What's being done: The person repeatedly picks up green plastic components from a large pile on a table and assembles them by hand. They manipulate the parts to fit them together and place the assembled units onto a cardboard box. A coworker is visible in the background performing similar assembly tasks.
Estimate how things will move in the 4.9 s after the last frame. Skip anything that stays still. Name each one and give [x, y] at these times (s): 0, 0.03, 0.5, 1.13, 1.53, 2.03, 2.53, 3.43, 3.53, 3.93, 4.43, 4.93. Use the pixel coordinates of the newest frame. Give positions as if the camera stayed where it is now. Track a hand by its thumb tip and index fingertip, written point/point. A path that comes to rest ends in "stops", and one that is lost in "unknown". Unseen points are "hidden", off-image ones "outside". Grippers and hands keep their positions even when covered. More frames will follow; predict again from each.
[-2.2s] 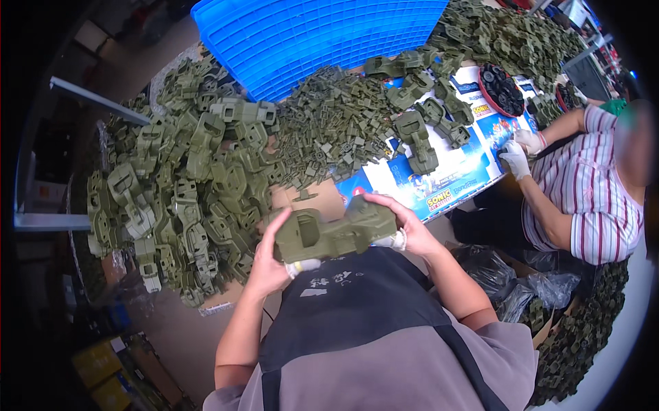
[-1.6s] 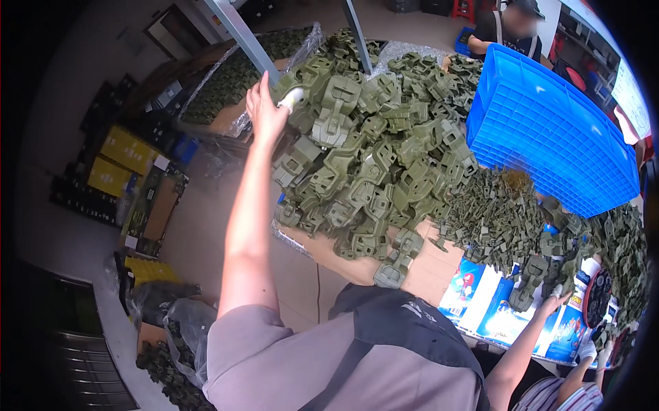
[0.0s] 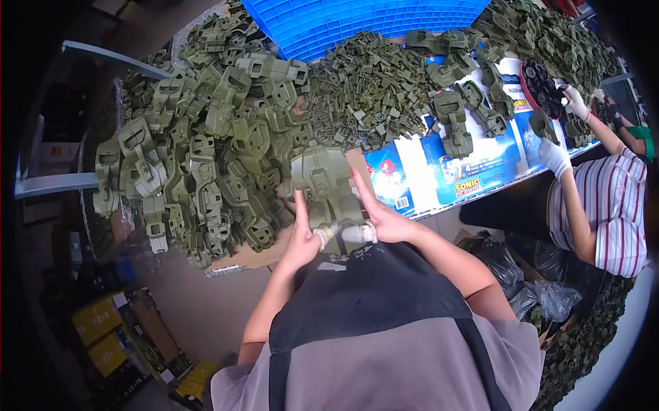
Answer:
green toy car body shell: [329, 195] [329, 196] [287, 219] [316, 213] [327, 223] [331, 230] [309, 209] [347, 219] [345, 220] [345, 217] [314, 190] [316, 188]
green toy car chassis: hidden hidden [375, 185] [387, 186] [396, 186] [396, 186] [396, 186] [396, 186] [396, 186] [396, 186] [371, 170] [328, 197]
left hand: [331, 225]/[294, 185] [331, 227]/[294, 186] [257, 209]/[281, 190] [316, 200]/[318, 180] [341, 221]/[346, 194] [347, 242]/[348, 203] [295, 193]/[313, 190] [353, 191]/[360, 188] [352, 192]/[359, 189] [349, 193]/[354, 191] [322, 185]/[304, 166] [324, 187]/[300, 165]
right hand: [345, 234]/[353, 163] [348, 236]/[355, 164] [398, 196]/[377, 170] [362, 192]/[355, 182] [368, 205]/[362, 194] [372, 217]/[359, 204] [392, 136]/[389, 129] [390, 239]/[364, 240] [392, 240]/[363, 239] [375, 249]/[358, 241] [379, 209]/[384, 173] [347, 231]/[351, 181]

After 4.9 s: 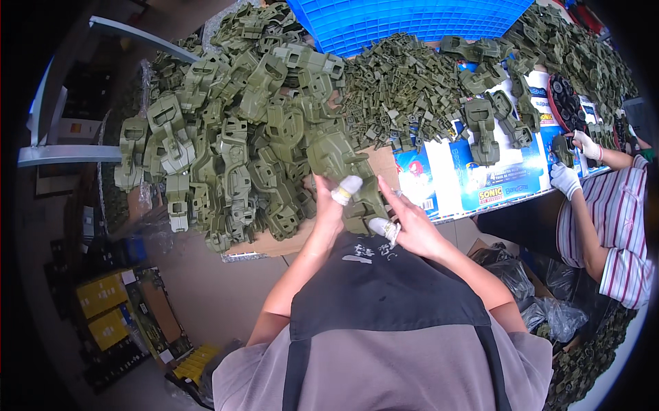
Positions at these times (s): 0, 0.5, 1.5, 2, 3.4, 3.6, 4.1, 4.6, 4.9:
green toy car body shell: [347, 180] [357, 176] [381, 216] [370, 223] [429, 158] [517, 105] [503, 107] stops
green toy car chassis: [358, 190] [360, 181] [381, 209] hidden hidden hidden hidden hidden hidden
green toy car body shell: [131, 152] [131, 152] [131, 152] [131, 152] [131, 152] [137, 134] [105, 144] [349, 208] [368, 182]
left hand: [356, 180]/[333, 156] [329, 183]/[278, 158] [354, 235]/[348, 183] [363, 239]/[365, 198] [371, 193]/[343, 130] [150, 136]/[119, 147] [100, 167]/[77, 164] [324, 167]/[331, 140] [349, 173]/[296, 121]
right hand: [374, 225]/[383, 177] [392, 206]/[392, 174] [421, 223]/[415, 197] [379, 237]/[358, 188] [459, 181]/[472, 146] [521, 127]/[529, 119] [471, 132]/[481, 108] [396, 260]/[381, 195] [389, 208]/[400, 156]

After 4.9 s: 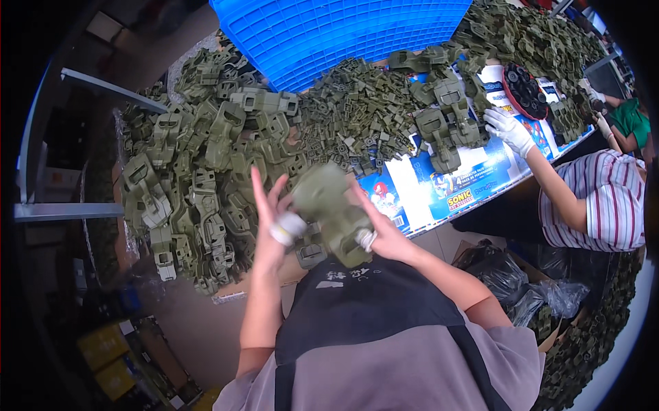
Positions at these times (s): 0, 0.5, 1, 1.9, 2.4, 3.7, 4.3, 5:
green toy car body shell: [332, 214] [293, 217] [290, 224] [329, 230] [335, 246] [345, 240] [310, 227] [312, 209]
green toy car chassis: hidden [353, 186] [371, 212] [371, 212] [371, 212] [371, 212] [365, 203] [323, 216]
left hand: [305, 213]/[253, 170] [309, 241]/[271, 205] [272, 218]/[297, 209] [343, 224]/[342, 195] [347, 244]/[350, 221] [347, 223]/[353, 218] [285, 205]/[301, 201] [324, 209]/[304, 190]
right hand: [354, 235]/[356, 184] [375, 223]/[368, 182] [364, 169]/[364, 160] [371, 206]/[360, 194] [383, 227]/[362, 219] [378, 260]/[358, 261] [386, 220]/[377, 199] [357, 229]/[347, 212]

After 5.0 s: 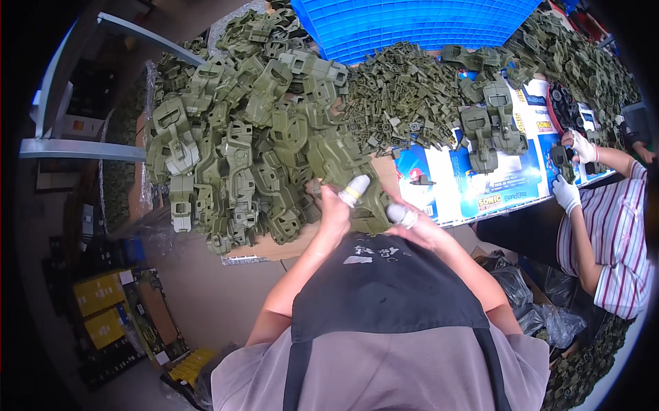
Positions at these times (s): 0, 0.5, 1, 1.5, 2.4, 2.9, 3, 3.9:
green toy car body shell: [348, 180] [399, 229] [389, 217] [382, 225] [415, 215] [391, 194] [392, 180] [503, 58]
green toy car chassis: [360, 188] [375, 199] [390, 210] hidden hidden hidden hidden hidden
left hand: [362, 181]/[343, 159] [388, 236]/[406, 198] [366, 241]/[363, 184] [361, 244]/[370, 208] [376, 235]/[374, 176] [355, 203]/[334, 163] [362, 184]/[341, 140] [192, 159]/[163, 152]
right hand: [392, 207]/[382, 189] [412, 233]/[403, 204] [427, 232]/[421, 204] [387, 239]/[366, 197] [436, 227]/[430, 192] [414, 229]/[425, 189] [416, 217]/[426, 181] [509, 87]/[524, 75]

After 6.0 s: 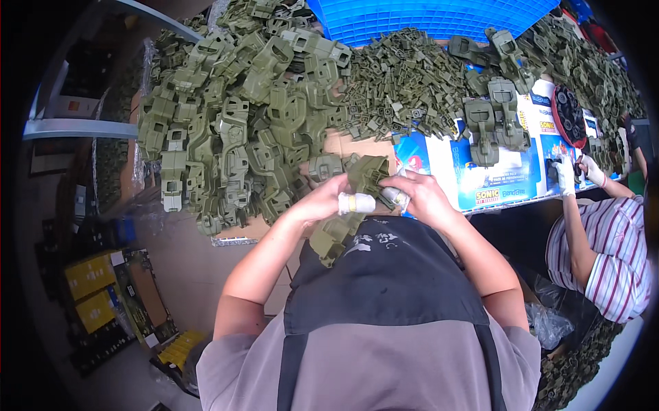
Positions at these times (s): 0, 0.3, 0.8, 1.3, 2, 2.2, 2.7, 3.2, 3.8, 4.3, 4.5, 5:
green toy car body shell: [348, 209] [348, 213] [332, 186] [360, 196] [360, 206] [357, 207] [331, 183] [344, 169] [369, 176] [380, 220] [380, 221] [368, 209]
green toy car chassis: hidden hidden [374, 188] [374, 188] [374, 188] [374, 188] [364, 177] [351, 172] [373, 180] [366, 188] [364, 191] [357, 198]
left hand: [369, 202]/[373, 178] [367, 215]/[374, 186] [324, 159]/[338, 161] [360, 173]/[372, 178] [368, 183]/[370, 179] [362, 185]/[368, 184] [305, 161]/[333, 163] [351, 165]/[327, 140] [345, 172]/[258, 137] [367, 228]/[389, 190] [367, 230]/[387, 195] [350, 224]/[343, 184]
right hand: [398, 194]/[386, 181] [390, 199]/[382, 188] [405, 145]/[401, 133] [399, 230]/[383, 219] [387, 231]/[377, 227] [391, 232]/[375, 229] [386, 207]/[376, 176] [370, 204]/[373, 162] [399, 199]/[400, 163] [397, 223]/[390, 196] [395, 226]/[389, 202] [405, 210]/[406, 170]

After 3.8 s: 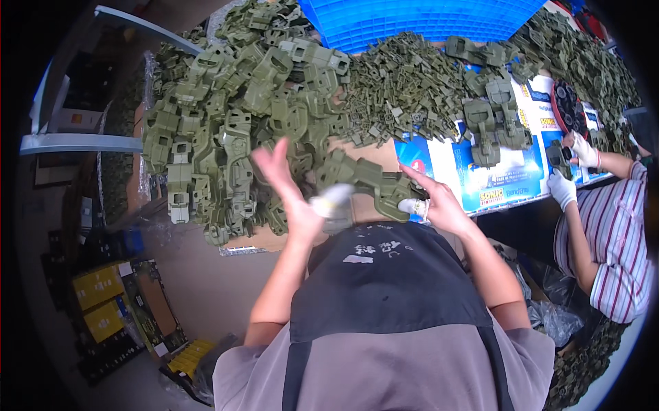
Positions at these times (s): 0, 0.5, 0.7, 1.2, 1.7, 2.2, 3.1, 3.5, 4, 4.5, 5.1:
green toy car body shell: [371, 183] [385, 226] [387, 226] [375, 215] [369, 227] [391, 223] [406, 187] [410, 184] [430, 188] [547, 105] [521, 102]
green toy car chassis: [373, 188] [367, 196] [364, 199] [358, 206] hidden hidden hidden hidden hidden hidden hidden
left hand: [347, 180]/[260, 149] [372, 234]/[392, 195] [372, 235]/[391, 200] [354, 230]/[347, 191] [363, 241]/[363, 197] [385, 236]/[386, 189] [381, 221]/[357, 150] [382, 209]/[376, 166] [430, 200]/[433, 174] [321, 129]/[304, 92] [163, 148]/[140, 134]
right hand: [402, 204]/[402, 168] [401, 227]/[393, 202] [400, 231]/[393, 207] [409, 214]/[408, 175] [382, 231]/[356, 195] [410, 230]/[386, 190] [442, 210]/[442, 164] [445, 201]/[445, 163] [448, 212]/[445, 172] [548, 123]/[558, 117] [526, 144]/[527, 113]

